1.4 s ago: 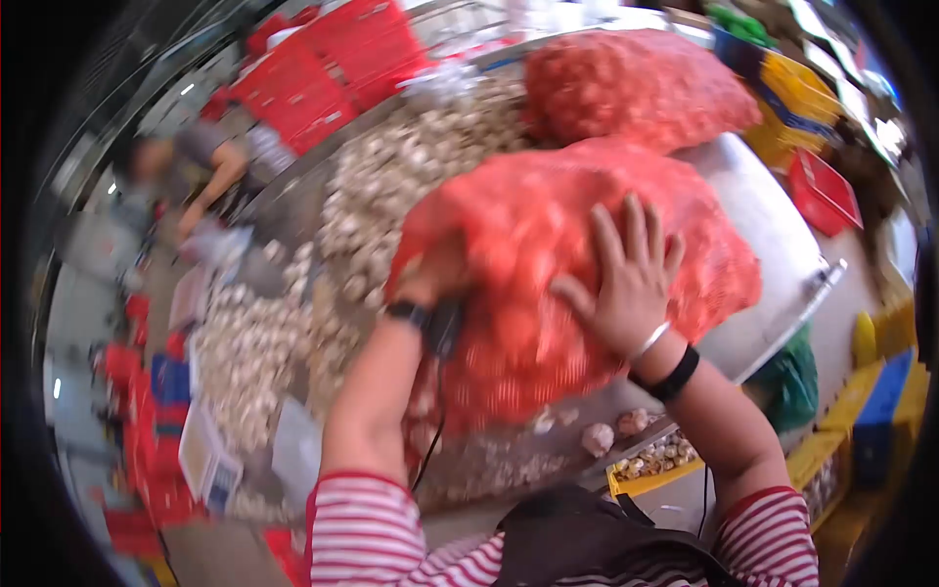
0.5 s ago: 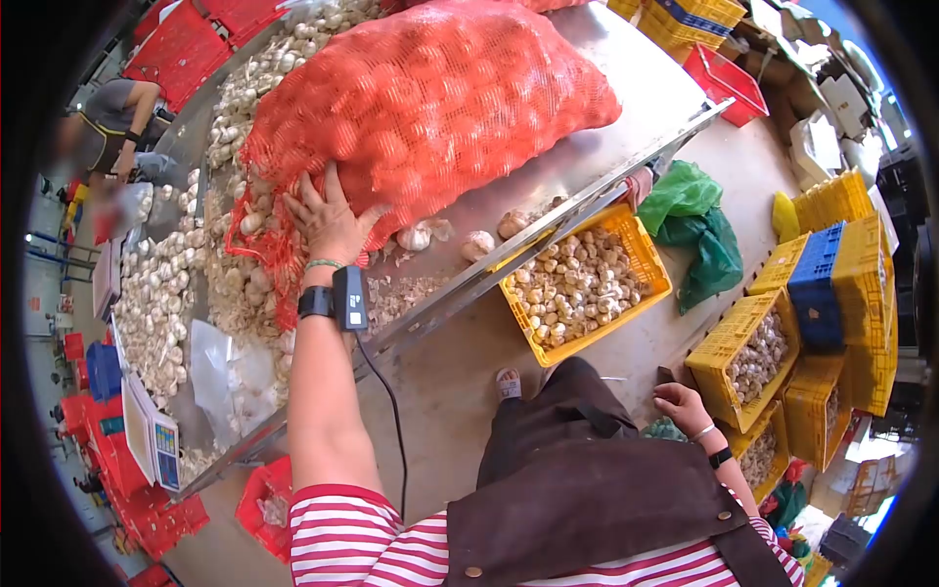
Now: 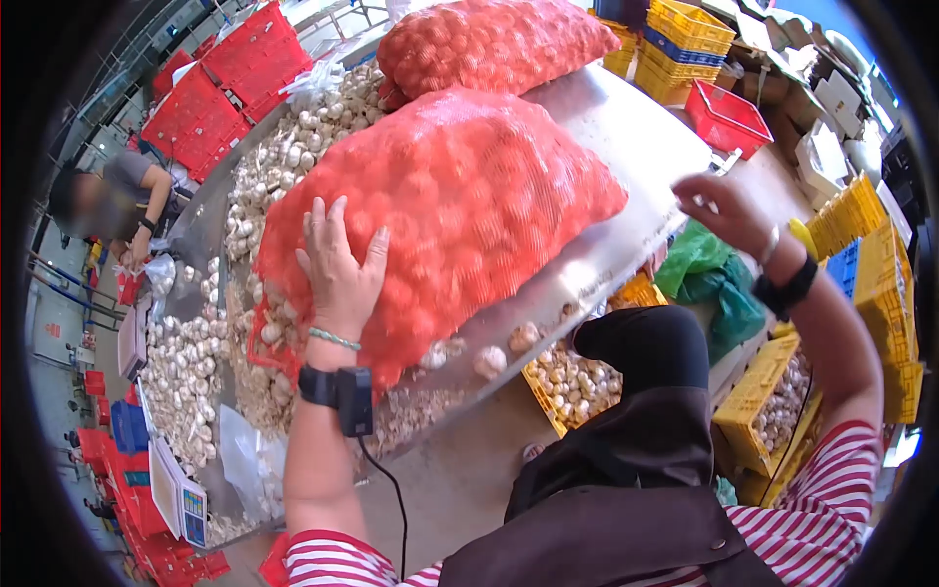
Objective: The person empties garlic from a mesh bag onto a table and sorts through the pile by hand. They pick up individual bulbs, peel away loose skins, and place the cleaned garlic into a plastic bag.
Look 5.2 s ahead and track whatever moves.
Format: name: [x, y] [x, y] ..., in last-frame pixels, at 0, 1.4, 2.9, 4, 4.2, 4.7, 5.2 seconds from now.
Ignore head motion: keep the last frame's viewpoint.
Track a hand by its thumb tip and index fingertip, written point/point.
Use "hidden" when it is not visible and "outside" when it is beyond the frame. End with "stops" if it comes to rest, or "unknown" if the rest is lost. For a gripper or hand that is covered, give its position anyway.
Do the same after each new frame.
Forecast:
red mesh garlic sack: [440, 220] [406, 196] [436, 147] [397, 100] [327, 27] [321, 138] [345, 165]
left hand: [378, 239]/[341, 203] [421, 325]/[414, 350] [462, 236]/[454, 250] [333, 195]/[362, 178] [192, 108]/[224, 94] [236, 213]/[261, 230] [274, 283]/[311, 285]
right hand: [681, 207]/[675, 191] [487, 83]/[487, 81] [477, 17]/[493, 61] [468, 12]/[468, 46] outside/[422, 7] [420, 62]/[437, 75] [436, 78]/[452, 110]

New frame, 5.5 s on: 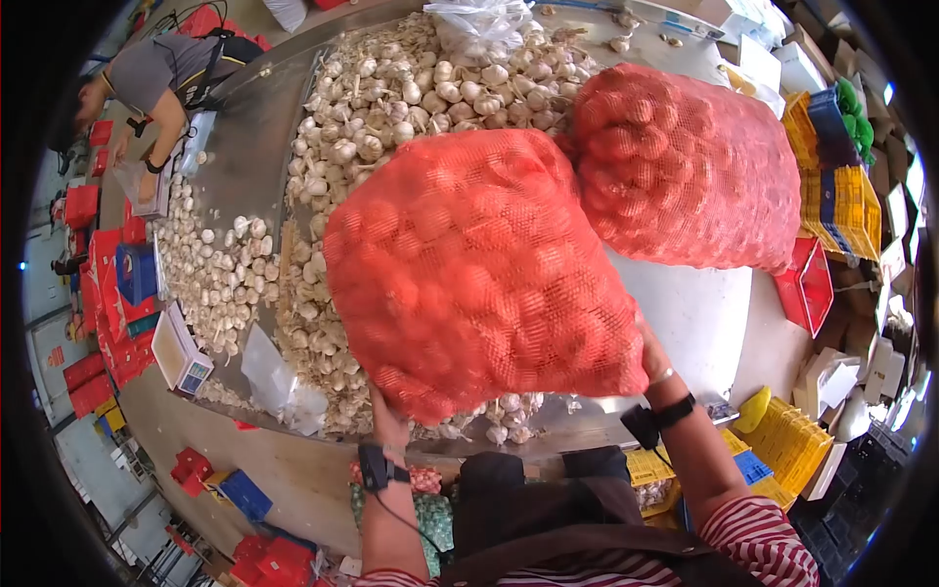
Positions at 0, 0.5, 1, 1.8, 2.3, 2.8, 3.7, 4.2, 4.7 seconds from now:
red mesh garlic sack: [481, 271] [473, 266] [483, 298] [508, 471] hidden [605, 335] [401, 386] hidden hidden
left hand: [365, 382]/[387, 363] [408, 401]/[431, 375] [427, 438]/[428, 420] [394, 536]/[409, 529] unknown
right hand: [628, 312]/[604, 297] [625, 334]/[595, 323] [610, 365]/[615, 370] [621, 526]/[618, 505] unknown

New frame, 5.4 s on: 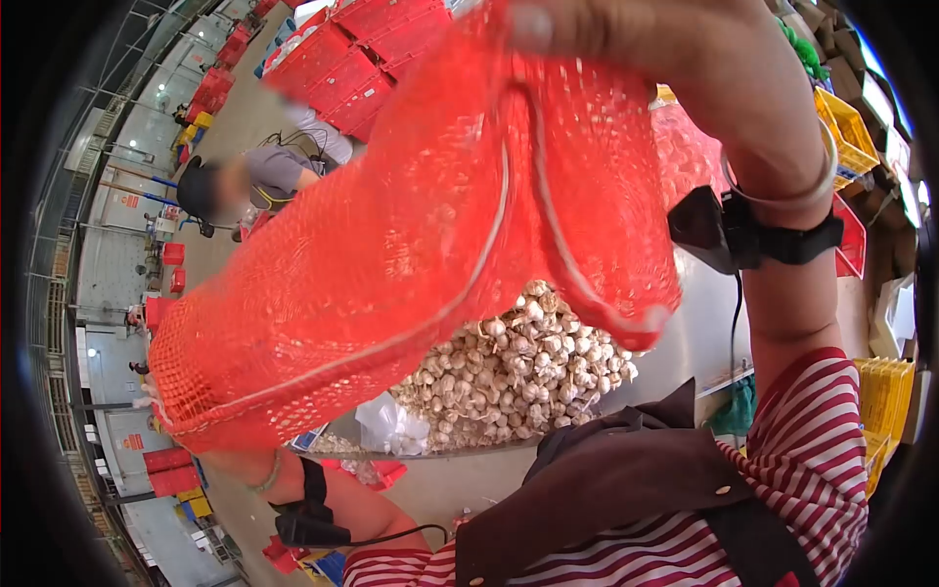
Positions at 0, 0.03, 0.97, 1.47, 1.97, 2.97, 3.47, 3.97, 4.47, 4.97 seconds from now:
red mesh garlic sack: [425, 235] [417, 242] [738, 268] [770, 254] [838, 258] hidden hidden hidden hidden hidden
left hand: [171, 400]/[168, 345] [176, 398]/[173, 340] [738, 332]/[719, 260] [616, 376]/[611, 377] [529, 445]/[522, 447] [504, 432]/[506, 452] [516, 433]/[523, 431] [514, 456]/[525, 450] [431, 462]/[433, 466] [453, 418]/[447, 410]
right hand: [528, 61]/[538, 56] [538, 49]/[550, 44] [804, 272]/[802, 248] [845, 242]/[833, 228] [889, 308]/[901, 315] [688, 376]/[697, 379] [696, 368]/[703, 373] [606, 419]/[614, 415] [575, 418]/[578, 414] [521, 400]/[525, 391]

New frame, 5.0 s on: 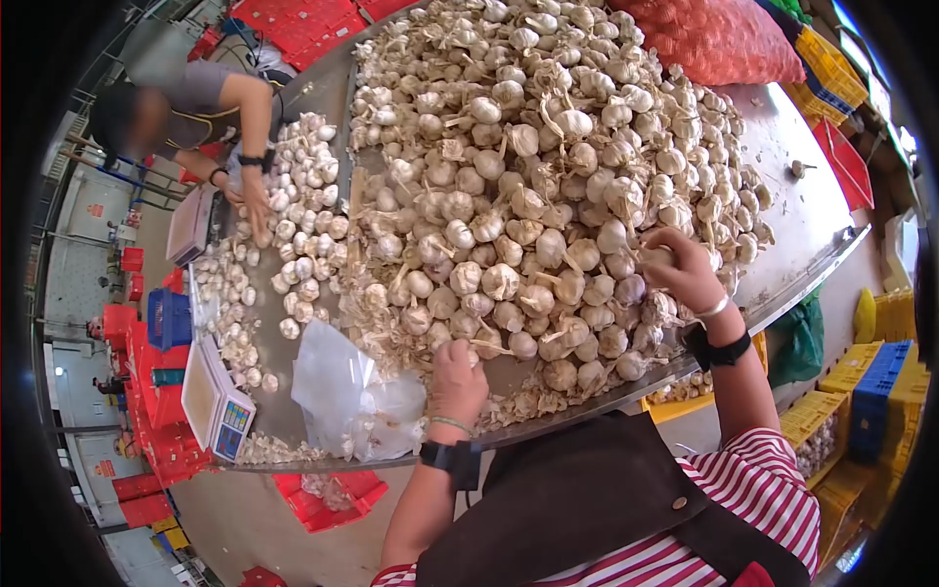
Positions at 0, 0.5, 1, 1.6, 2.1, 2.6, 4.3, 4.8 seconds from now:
white garlic bulb: [464, 354] [412, 386] [356, 426] [300, 349] hidden hidden hidden hidden
garlic bulb with stem: [656, 260] [621, 197] [583, 267] [320, 319] hidden hidden hidden hidden
white garlic bulb: hidden hidden hidden [353, 298] [383, 288] [352, 276] [321, 350] hidden
pinkish garlic bulb: hidden hidden hidden hidden [505, 342] [491, 367] [328, 319] hidden
left hand: [478, 361]/[465, 344] [399, 360]/[411, 361] [359, 400]/[391, 388] [291, 311]/[309, 301] [382, 286]/[384, 272] [355, 275]/[363, 268] [311, 299]/[332, 292] [332, 266]/[328, 238]
right hand: [649, 263]/[649, 246] [617, 260]/[606, 239] [576, 284]/[579, 258] [409, 404]/[406, 374] [506, 354]/[505, 334] [484, 378]/[499, 352] [411, 368]/[414, 336] [430, 367]/[428, 340]

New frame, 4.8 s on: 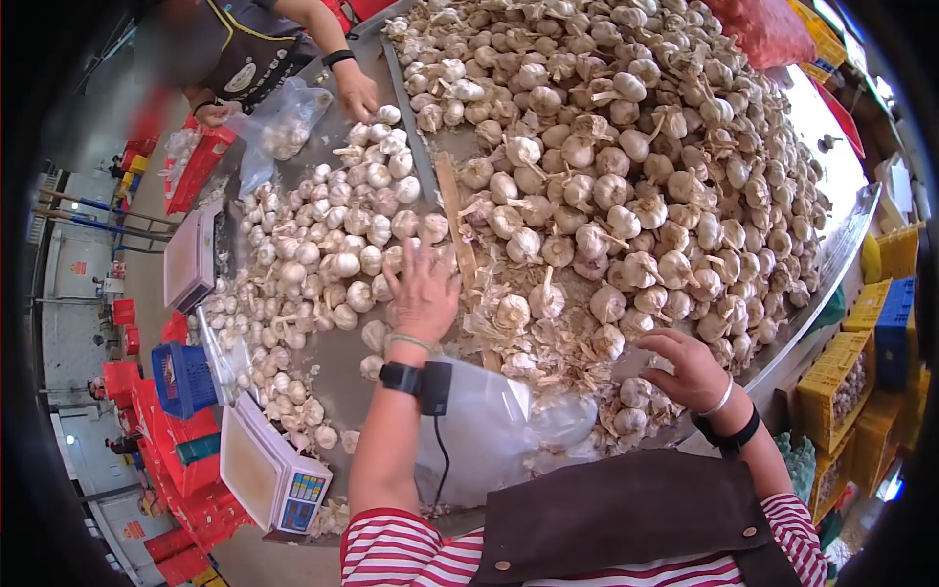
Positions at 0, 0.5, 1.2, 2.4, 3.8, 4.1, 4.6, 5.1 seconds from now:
handful of garlic bulbs: hidden hidden [653, 375] [732, 399] hidden hidden hidden hidden
white garlic bulb: hidden hidden hidden hidden [745, 242] [747, 284] [717, 290] [670, 360]
beige garlic bulb: hidden hidden hidden hidden hidden hidden [773, 260] [776, 308]
left hand: [448, 277]/[436, 241] [445, 234]/[434, 205] [626, 407]/[623, 361] [710, 378]/[717, 338] [753, 284]/[763, 261] [747, 297]/[745, 267] [707, 263]/[717, 267] [640, 312]/[684, 347]
right hand: [647, 376]/[643, 345] [684, 332]/[683, 306] [665, 427]/[654, 375] [738, 404]/[717, 378] [805, 268]/[808, 245] [787, 252]/[791, 234] [775, 270]/[780, 251] [775, 325]/[770, 288]

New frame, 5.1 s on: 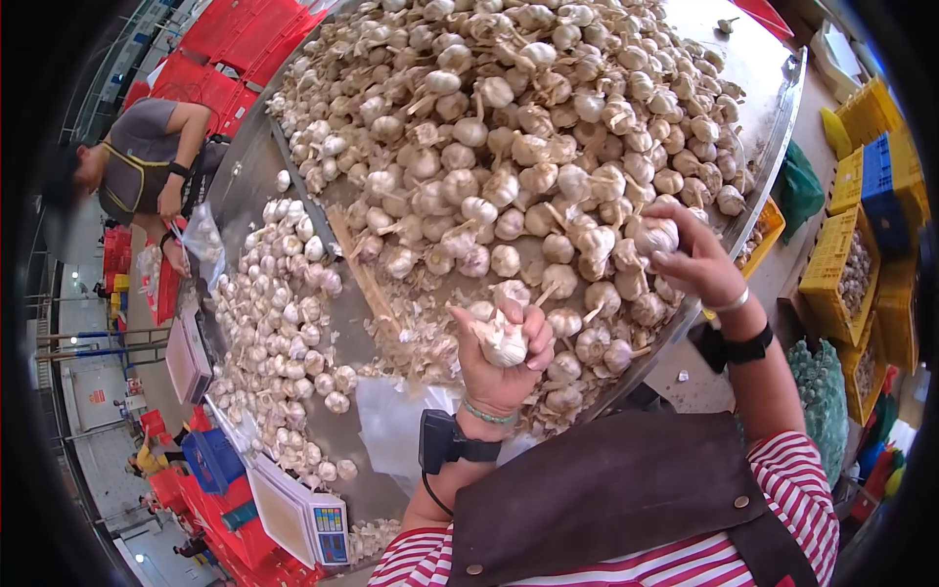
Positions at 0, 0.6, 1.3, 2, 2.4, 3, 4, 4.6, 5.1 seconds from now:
white garlic bulb: [502, 340] [510, 429] [307, 333] hidden hidden hidden hidden hidden hidden
beige garlic bulb: [654, 236] [560, 447] [748, 269] hidden hidden hidden hidden hidden hidden
garlic bulb with stem: hidden hidden hidden [545, 244] [559, 217] [484, 314] [667, 223] hidden hidden
beige garlic bulb: hidden hidden hidden [507, 265] [501, 226] [478, 358] hidden hidden hidden
white garlic bulb: hidden hidden hidden hidden hidden hidden hidden [634, 220] [753, 233]
left hand: [453, 305]/[514, 324] [487, 411]/[516, 389] [277, 336]/[292, 316] [512, 275]/[502, 253] [506, 243]/[497, 221] [475, 306]/[511, 298] [472, 256]/[459, 229] [527, 289]/[525, 287] [558, 311]/[564, 273]
right hand: [654, 257]/[645, 215] [518, 436]/[513, 429] [747, 282]/[746, 274] [546, 260]/[547, 250] [559, 180]/[535, 197] [488, 297]/[484, 271] [734, 210]/[643, 170] [647, 239]/[635, 218] [753, 244]/[759, 223]

